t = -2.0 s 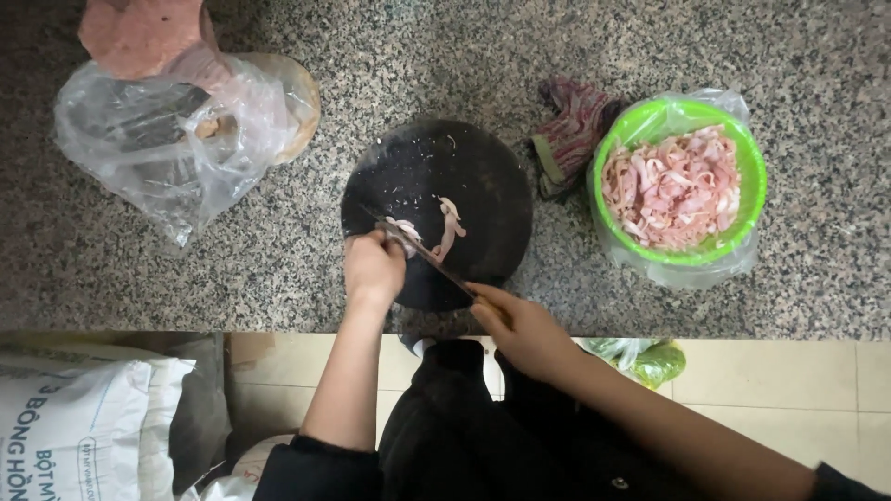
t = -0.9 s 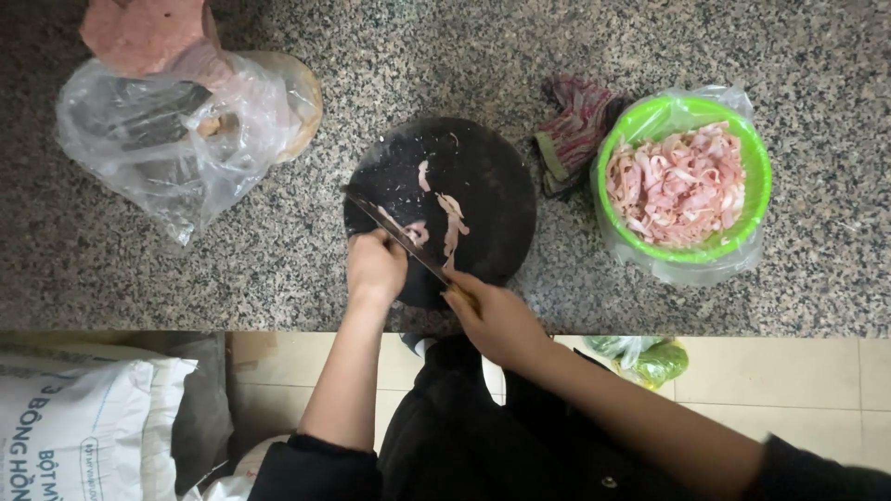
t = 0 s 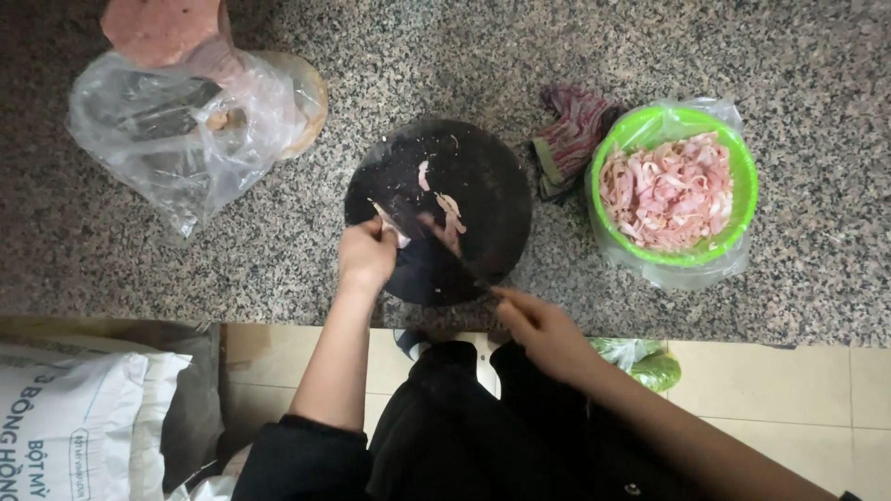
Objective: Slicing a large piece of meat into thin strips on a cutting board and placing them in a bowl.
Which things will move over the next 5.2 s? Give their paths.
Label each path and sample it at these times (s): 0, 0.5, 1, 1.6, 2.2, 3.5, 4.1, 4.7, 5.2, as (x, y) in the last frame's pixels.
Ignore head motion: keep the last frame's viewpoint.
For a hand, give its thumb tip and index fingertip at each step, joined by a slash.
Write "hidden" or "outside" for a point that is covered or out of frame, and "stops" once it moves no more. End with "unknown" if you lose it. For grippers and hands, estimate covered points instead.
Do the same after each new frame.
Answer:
long kitchen knife: (457, 262) (440, 276) (412, 249) (418, 250) (440, 278) (440, 263) (435, 277) (389, 221) (433, 272)
right hand: (499, 306)/(490, 288) (481, 327)/(473, 300) (446, 301)/(440, 278) (451, 298)/(449, 275) (484, 336)/(475, 308) (478, 313)/(473, 293) (476, 335)/(470, 307) (419, 271)/(417, 250) (473, 328)/(465, 301)

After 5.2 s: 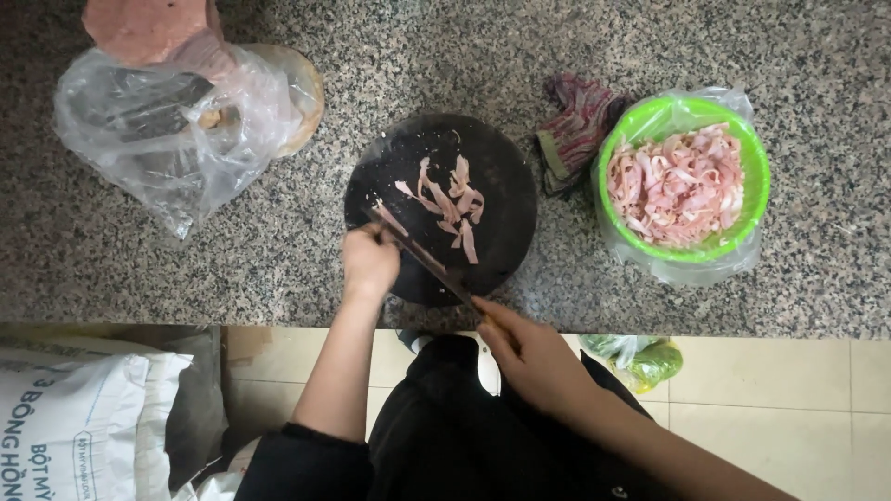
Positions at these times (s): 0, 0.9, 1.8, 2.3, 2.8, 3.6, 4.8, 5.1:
long kitchen knife: (440, 274) (395, 226) (443, 280) (415, 253) (426, 262) (432, 275) (440, 283) (433, 276)
right hand: (483, 332)/(474, 303) (427, 275)/(426, 255) (486, 340)/(479, 311) (442, 303)/(440, 283) (453, 304)/(449, 281) (466, 334)/(459, 304) (479, 337)/(471, 308) (464, 328)/(458, 300)

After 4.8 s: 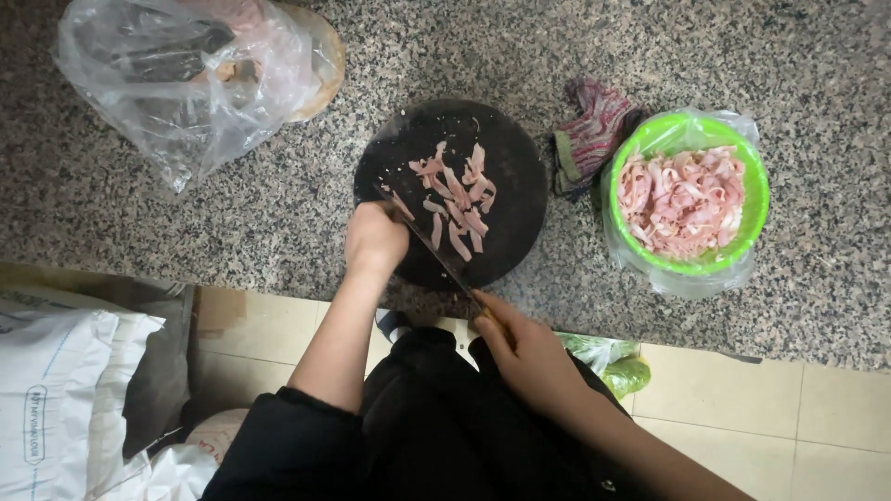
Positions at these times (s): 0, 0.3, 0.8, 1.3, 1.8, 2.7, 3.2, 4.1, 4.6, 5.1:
long kitchen knife: (445, 264) (439, 257) (412, 219) (444, 246) (442, 259) (408, 210) (442, 257) (423, 227) (419, 229) (444, 229)
left hand: (391, 228)/(409, 220) (399, 217)/(405, 221) (399, 213)/(406, 217) (400, 208)/(404, 206) (403, 210)/(404, 221) (404, 212)/(412, 220) (395, 205)/(412, 233) (404, 209)/(404, 222) stops
right hand: (480, 321)/(473, 293) (466, 310)/(460, 284) (433, 264)/(429, 245) (478, 298)/(468, 274) (471, 305)/(466, 284) (441, 258)/(436, 241) (477, 306)/(464, 283) (456, 269)/(448, 259) (445, 276)/(441, 261) (452, 268)/(453, 250)

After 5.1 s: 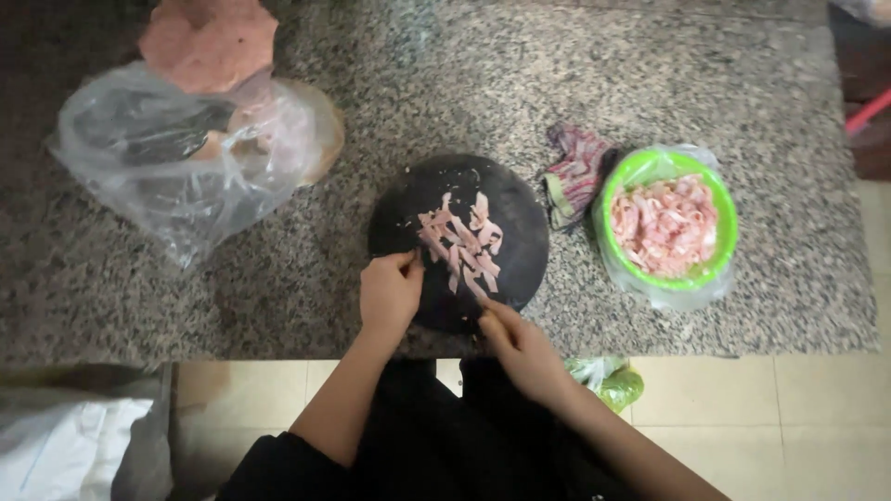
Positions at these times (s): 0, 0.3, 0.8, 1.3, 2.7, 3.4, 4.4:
long kitchen knife: (464, 278) (479, 269) (503, 317) (524, 269) (504, 293) (698, 278) (818, 246)
bunch of thin meat strips: (462, 244) (462, 244) (462, 244) (462, 244) (452, 266) (665, 209) (661, 222)
left hand: (420, 263)/(422, 260) (437, 289)/(449, 259) (459, 281)/(477, 239) (468, 315)/(431, 226) (484, 300)/(412, 244) (673, 247)/(663, 170) (480, 259)/(461, 235)
right hand: (478, 316)/(473, 297) (502, 331)/(507, 298) (523, 384)/(534, 352) (528, 322)/(534, 294) (543, 319)/(545, 344) (716, 317)/(693, 350) (841, 297)/(840, 340)

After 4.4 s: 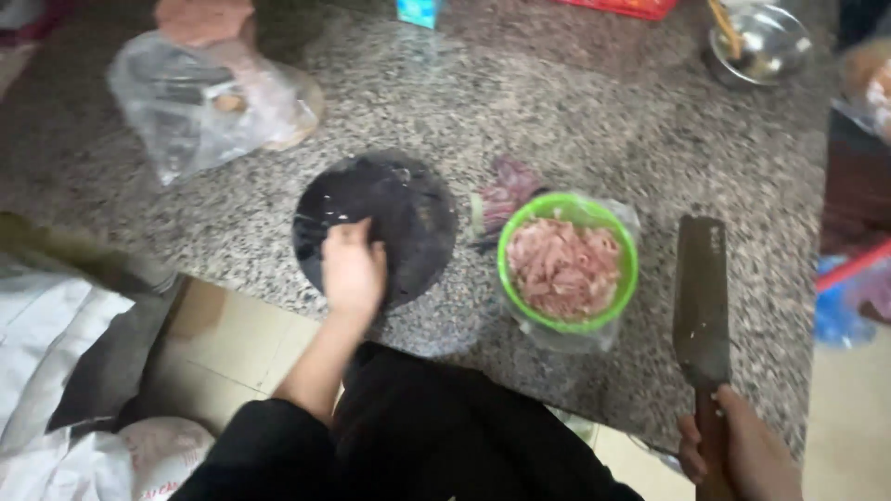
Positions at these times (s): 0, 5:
long kitchen knife: (703, 327) (738, 388)
left hand: (377, 246)/(368, 221) outside
right hand: (714, 387)/(700, 432) (726, 440)/(734, 431)

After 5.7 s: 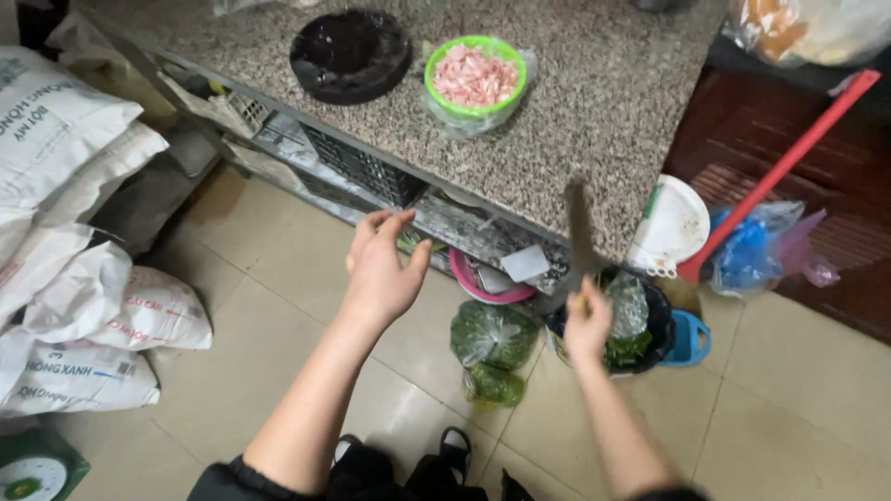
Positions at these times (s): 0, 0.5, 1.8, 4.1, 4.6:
long kitchen knife: (579, 248) (623, 209) (616, 221) (487, 255) (304, 119)
left hand: (425, 245)/(411, 216) (358, 213)/(342, 186) (418, 249)/(412, 214) (143, 295)/(141, 287) (92, 229)/(94, 221)
right hand: (573, 299)/(590, 282) (600, 258)/(618, 246) (597, 274)/(612, 257) (494, 299)/(499, 286) (307, 169)/(318, 144)

